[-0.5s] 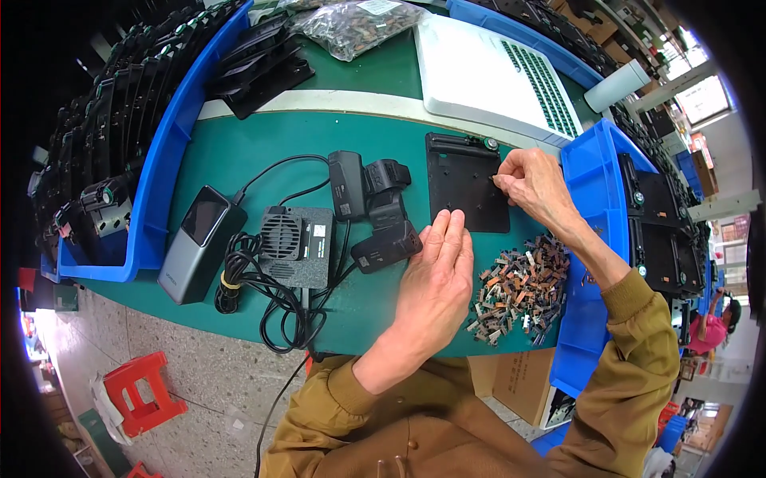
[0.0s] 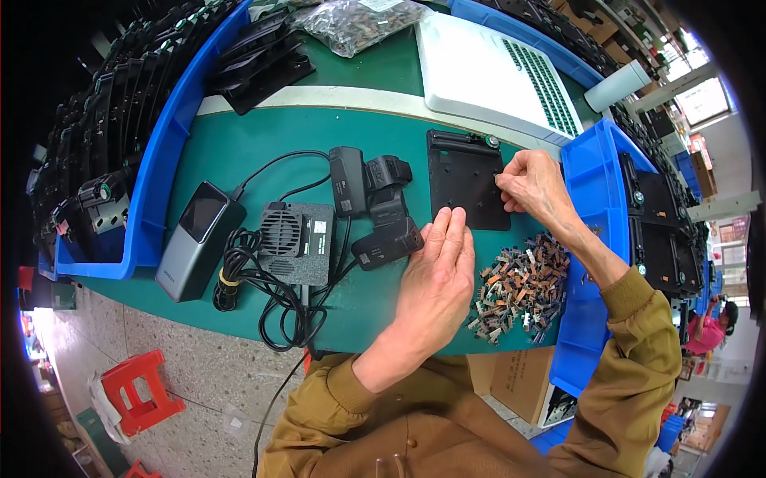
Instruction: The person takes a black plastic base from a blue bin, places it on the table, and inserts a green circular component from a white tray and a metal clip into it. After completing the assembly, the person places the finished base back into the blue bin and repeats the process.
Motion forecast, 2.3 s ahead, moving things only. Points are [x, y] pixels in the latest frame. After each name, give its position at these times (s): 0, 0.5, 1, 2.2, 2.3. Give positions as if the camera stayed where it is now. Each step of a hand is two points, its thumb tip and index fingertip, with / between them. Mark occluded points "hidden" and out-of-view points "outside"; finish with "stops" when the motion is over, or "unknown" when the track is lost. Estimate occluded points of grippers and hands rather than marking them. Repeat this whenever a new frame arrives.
right hand: [502, 178]/[507, 187] [499, 177]/[506, 187] [508, 167]/[514, 165] [493, 154]/[490, 134] [493, 154]/[490, 134]

